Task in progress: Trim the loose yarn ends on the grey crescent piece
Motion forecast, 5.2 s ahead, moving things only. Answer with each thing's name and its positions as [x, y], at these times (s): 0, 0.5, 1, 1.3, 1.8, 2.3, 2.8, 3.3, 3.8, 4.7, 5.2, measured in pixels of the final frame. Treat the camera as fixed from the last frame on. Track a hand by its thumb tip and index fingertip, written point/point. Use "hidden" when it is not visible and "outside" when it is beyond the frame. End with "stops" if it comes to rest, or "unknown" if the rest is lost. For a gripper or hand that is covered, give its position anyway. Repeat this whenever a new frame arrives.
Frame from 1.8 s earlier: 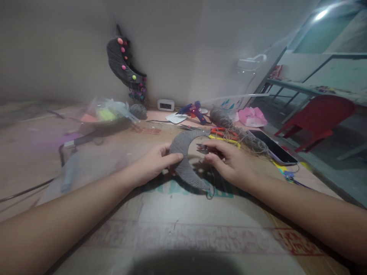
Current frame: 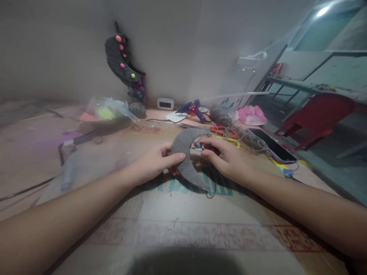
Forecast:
grey yarn-wrapped crescent: [181, 156] [181, 155] [181, 156] [180, 156] [180, 155] [180, 155] [179, 149] [180, 147] [179, 143] [168, 133] [165, 130]
small black thread snips: [198, 148] [196, 152] [197, 154] [196, 153] [196, 153] [197, 152] [262, 133] hidden hidden [201, 138] [194, 140]
left hand: [188, 156]/[187, 160] [187, 156]/[186, 159] [188, 157]/[187, 159] [188, 157]/[187, 159] [187, 157]/[187, 159] [187, 158]/[186, 159] [186, 153]/[184, 156] [188, 151]/[185, 154] [186, 148]/[184, 149] [183, 147]/[179, 155] [179, 141]/[176, 152]
right hand: [202, 150]/[196, 146] [200, 156]/[195, 151] [200, 156]/[196, 152] [199, 156]/[195, 152] [200, 156]/[196, 153] [201, 156]/[197, 152] [237, 150]/[232, 164] unknown

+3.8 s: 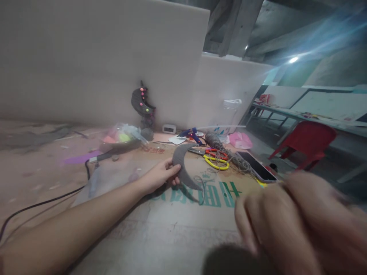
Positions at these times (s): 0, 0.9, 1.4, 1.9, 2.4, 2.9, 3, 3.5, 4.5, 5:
grey yarn-wrapped crescent: [179, 163] [171, 155] [169, 152] [166, 150] [168, 150] [175, 160] [182, 155] [171, 147] [167, 148] [165, 147]
small black thread snips: hidden [195, 159] [191, 160] [186, 158] stops
blue hot glue gun: [191, 135] [191, 135] [191, 135] [191, 135] [191, 135] [191, 135] [191, 135] [191, 135] [206, 125] [214, 155]
left hand: [184, 166]/[183, 167] [182, 166]/[179, 172] [179, 161]/[176, 170] [176, 157]/[175, 168] [177, 158]/[175, 168] [185, 165]/[182, 170] [185, 166]/[185, 171] [178, 159]/[175, 162] [175, 156]/[173, 160] [175, 156]/[172, 158]
right hand: [281, 208]/[263, 228] [181, 166]/[187, 171] [192, 160]/[189, 157] [182, 180]/[182, 180] [185, 174]/[183, 180] [181, 178]/[183, 178] [182, 173]/[186, 177] [205, 147]/[203, 145] [203, 133]/[205, 135] [208, 163]/[207, 164]

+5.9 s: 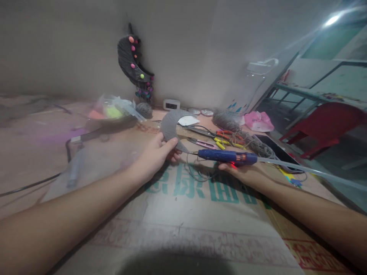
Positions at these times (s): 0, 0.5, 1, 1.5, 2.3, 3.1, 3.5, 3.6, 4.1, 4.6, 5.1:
grey yarn-wrapped crescent: [169, 127] [169, 128] [169, 127] [167, 126] [168, 126] [162, 124] [171, 131] [175, 135] [179, 138] stops
blue hot glue gun: [228, 157] [228, 157] [227, 157] [239, 130] [200, 112] stops
left hand: [179, 139]/[177, 143] [179, 140]/[178, 143] [179, 140]/[177, 143] [180, 138]/[176, 142] [180, 137]/[177, 140] [183, 139]/[181, 142] [188, 145]/[180, 131] [187, 146]/[175, 125] [188, 151]/[183, 151] [184, 155]/[184, 152] [187, 157]/[186, 154]
right hand: [216, 163]/[217, 163] [215, 163]/[216, 163] [215, 163]/[215, 162] [230, 136]/[223, 143] [198, 118]/[199, 116] [188, 166]/[192, 166] [204, 150]/[200, 158] [203, 150]/[200, 158] [201, 150]/[199, 158] [198, 154]/[196, 154] [195, 157]/[195, 159]

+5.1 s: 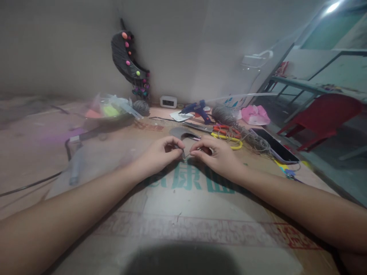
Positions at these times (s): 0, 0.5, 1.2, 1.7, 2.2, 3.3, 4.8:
grey yarn-wrapped crescent: [177, 134] [180, 137] [179, 136] [180, 134] [177, 128] [181, 132] [195, 136]
left hand: [184, 152]/[183, 149] [188, 157]/[183, 147] [188, 158]/[182, 147] [187, 149]/[184, 148] [186, 142]/[177, 120] [187, 149]/[187, 145] [193, 166]/[193, 155]
right hand: [192, 152]/[192, 154] [195, 149]/[195, 151] [195, 151]/[195, 155] [193, 152]/[193, 156] [201, 142]/[197, 143] [197, 149]/[197, 153] [195, 150]/[185, 141]

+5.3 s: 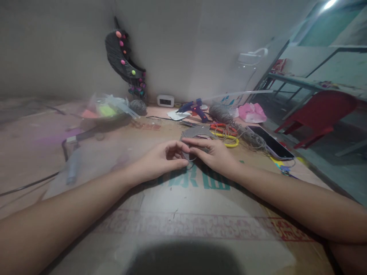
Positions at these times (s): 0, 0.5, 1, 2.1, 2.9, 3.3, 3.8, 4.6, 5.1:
grey yarn-wrapped crescent: [192, 135] [192, 135] [183, 138] [184, 138] [179, 136] [175, 132] stops
small black thread snips: hidden hidden hidden hidden hidden [198, 138] [212, 115] [192, 153] [190, 151]
left hand: [189, 162]/[188, 154] [189, 162]/[190, 153] [186, 148]/[183, 147] [186, 155]/[184, 148] [181, 149]/[184, 147] [177, 141]/[180, 142] [179, 142]/[181, 142] stops
right hand: [191, 149]/[181, 140] [191, 149]/[181, 141] [186, 161]/[188, 150] [192, 155]/[192, 159] [205, 130]/[202, 136] [200, 141]/[197, 134] [217, 117]/[211, 114] [198, 160]/[187, 144] [198, 156]/[190, 147]

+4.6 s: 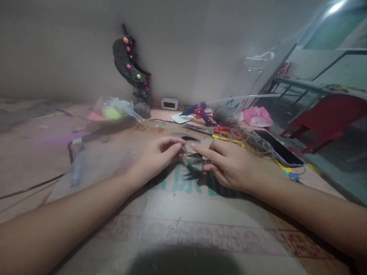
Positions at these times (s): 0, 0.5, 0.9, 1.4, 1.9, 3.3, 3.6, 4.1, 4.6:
small black thread snips: [196, 157] [195, 155] [194, 155] [193, 155] [193, 155] [202, 141] [205, 142] stops
left hand: [184, 144]/[185, 144] [184, 144]/[186, 144] [184, 145]/[186, 145] [184, 146]/[186, 145] [184, 146]/[186, 145] [189, 152]/[189, 153] [193, 160]/[191, 153] [193, 160]/[188, 155] [189, 158]/[190, 152]
right hand: [203, 166]/[191, 149] [203, 161]/[194, 151] [203, 160]/[195, 149] [204, 160]/[195, 151] [203, 161]/[194, 150] [198, 155]/[199, 161] [199, 153]/[200, 159] [198, 157]/[199, 162] [195, 161]/[196, 166]

